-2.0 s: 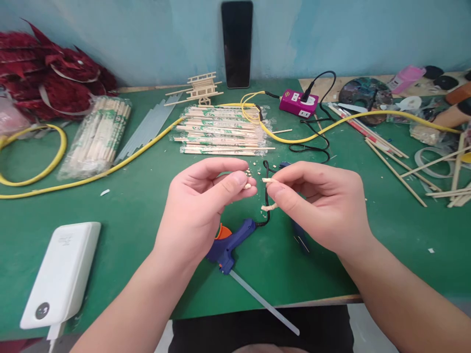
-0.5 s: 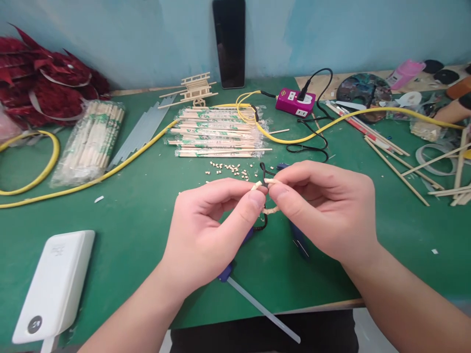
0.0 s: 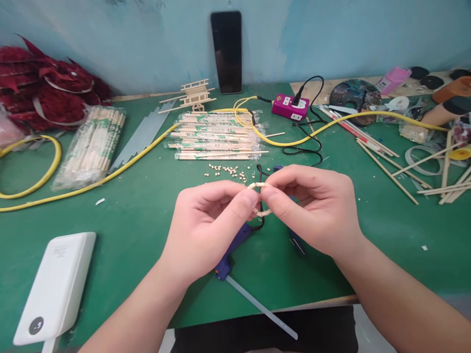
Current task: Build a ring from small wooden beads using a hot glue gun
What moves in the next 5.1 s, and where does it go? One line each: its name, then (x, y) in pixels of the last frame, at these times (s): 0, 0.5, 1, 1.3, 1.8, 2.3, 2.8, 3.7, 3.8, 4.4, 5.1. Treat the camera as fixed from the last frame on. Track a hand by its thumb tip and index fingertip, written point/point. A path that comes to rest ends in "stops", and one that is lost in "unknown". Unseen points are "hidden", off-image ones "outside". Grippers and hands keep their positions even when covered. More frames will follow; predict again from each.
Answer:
short arc of wooden beads: (252, 187) (252, 190) (253, 191) (253, 192) (253, 194) (253, 196) (253, 196) (241, 190) (241, 187) (237, 188) (237, 181)
long arc of wooden beads: (266, 212) (264, 215) (265, 216) (265, 217) (264, 220) (264, 223) (263, 223) (272, 203) (274, 198) (262, 209) (251, 201)
left hand: (260, 188)/(266, 206) (259, 191)/(263, 213) (259, 191)/(263, 213) (259, 192)/(263, 216) (259, 195)/(260, 218) (256, 197)/(259, 220) (256, 197)/(257, 220) (243, 170)/(246, 195) (245, 169)/(246, 190) (261, 186)/(266, 187) (251, 178)/(255, 185)
right hand: (262, 191)/(263, 204) (261, 194)/(263, 209) (261, 195)/(264, 209) (262, 197)/(266, 211) (263, 200)/(270, 215) (262, 201)/(271, 218) (261, 201)/(269, 218) (263, 183)/(263, 192) (261, 180)/(259, 188) (246, 205)/(248, 211) (259, 186)/(269, 174)

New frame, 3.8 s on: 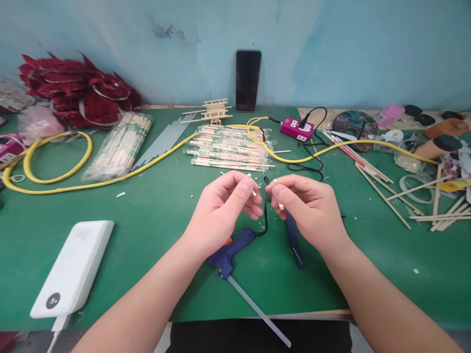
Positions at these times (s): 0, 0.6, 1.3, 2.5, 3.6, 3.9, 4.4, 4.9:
short arc of wooden beads: (254, 192) (252, 193) (250, 188) (259, 200) (261, 207) (264, 214) stops
long arc of wooden beads: (280, 205) (271, 212) (260, 205) (265, 221) (269, 221) (271, 222) stops
left hand: (260, 178)/(257, 195) (272, 193)/(276, 194) (263, 186)/(264, 192) (262, 199)/(270, 198) (260, 203)/(274, 201) (260, 206)/(280, 207) stops
right hand: (270, 188)/(268, 195) (258, 207)/(258, 213) (267, 193)/(278, 184) (271, 203)/(291, 212) (273, 205)/(291, 218) (274, 210)/(297, 223) (276, 208)/(303, 226) (275, 208)/(300, 226)

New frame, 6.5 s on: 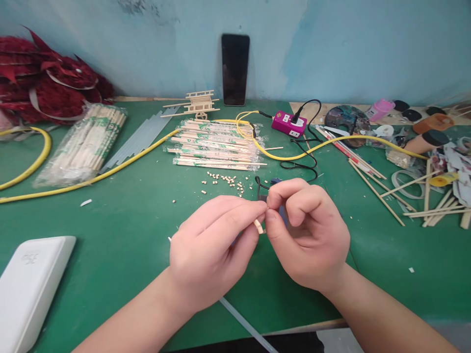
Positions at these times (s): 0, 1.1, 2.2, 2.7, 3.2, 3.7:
short arc of wooden beads: (258, 227) (260, 224) (254, 216) (248, 209) (246, 207) (229, 192)
long arc of wooden beads: (264, 231) (270, 214) (261, 233) (258, 235) (257, 238) (244, 222)
left hand: (249, 216)/(267, 215) (257, 215)/(271, 214) (252, 210)/(269, 213) (258, 209)/(268, 212) (260, 208)/(270, 215) (246, 187)/(250, 194)
right hand: (269, 215)/(298, 232) (269, 220)/(286, 240) (267, 214)/(286, 230) (267, 212)/(293, 228) (269, 209)/(298, 226) (345, 149)/(371, 147)

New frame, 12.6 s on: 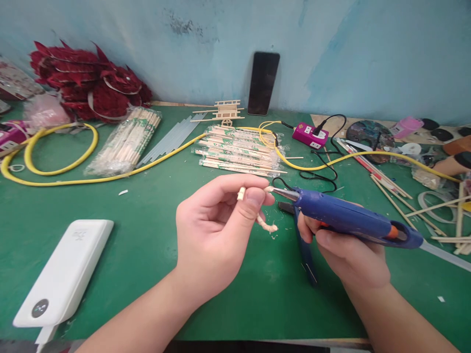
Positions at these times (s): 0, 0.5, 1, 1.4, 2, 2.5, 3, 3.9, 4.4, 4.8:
short arc of wooden beads: (241, 194) (242, 196) (237, 196) (219, 180) (263, 197) (272, 210) (284, 212) (336, 179) (343, 170) (384, 165)
long arc of wooden beads: (263, 224) (262, 221) (260, 221) (246, 208) (272, 222) (280, 232) (281, 232) (281, 233) (268, 226) (264, 209)
blue hot glue gun: hidden hidden (335, 221) (269, 210) (282, 221) stops
left hand: (264, 187)/(272, 187) (260, 189)/(267, 189) (258, 187)/(265, 186) (243, 173)/(250, 170) (271, 199)/(277, 186) (271, 212)/(286, 185) (280, 217)/(291, 191) (282, 211)/(286, 201) (275, 201)/(275, 193) (270, 182)/(265, 179)

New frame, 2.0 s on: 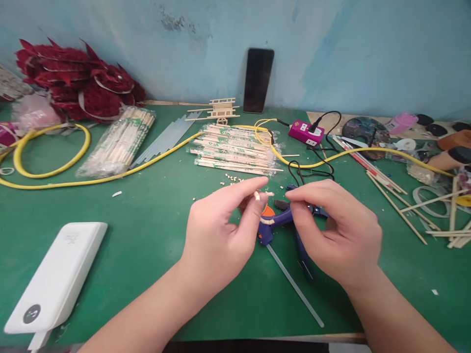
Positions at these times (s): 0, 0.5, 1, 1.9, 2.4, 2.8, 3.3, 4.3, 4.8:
short arc of wooden beads: (257, 196) (266, 209) (278, 210) (329, 176) (336, 167) (377, 161) (324, 187) (296, 219) (296, 221)
long arc of wooden beads: (266, 221) (275, 231) (275, 231) (276, 232) (263, 225) (258, 208) (273, 220) (280, 233) (282, 234)
left hand: (265, 197)/(270, 184) (266, 211)/(279, 183) (275, 216)/(285, 189) (277, 209)/(281, 199) (269, 200)/(270, 191) (263, 181)/(258, 177) (278, 196)/(275, 196) (291, 210)/(286, 209) (289, 210)/(286, 209)
right hand: (296, 202)/(284, 202) (287, 209)/(274, 211) (292, 210)/(285, 210) (332, 176)/(334, 176) (337, 167)/(341, 169) (375, 164)/(380, 162) (324, 183)/(324, 180) (294, 212)/(295, 209) (295, 213)/(296, 209)

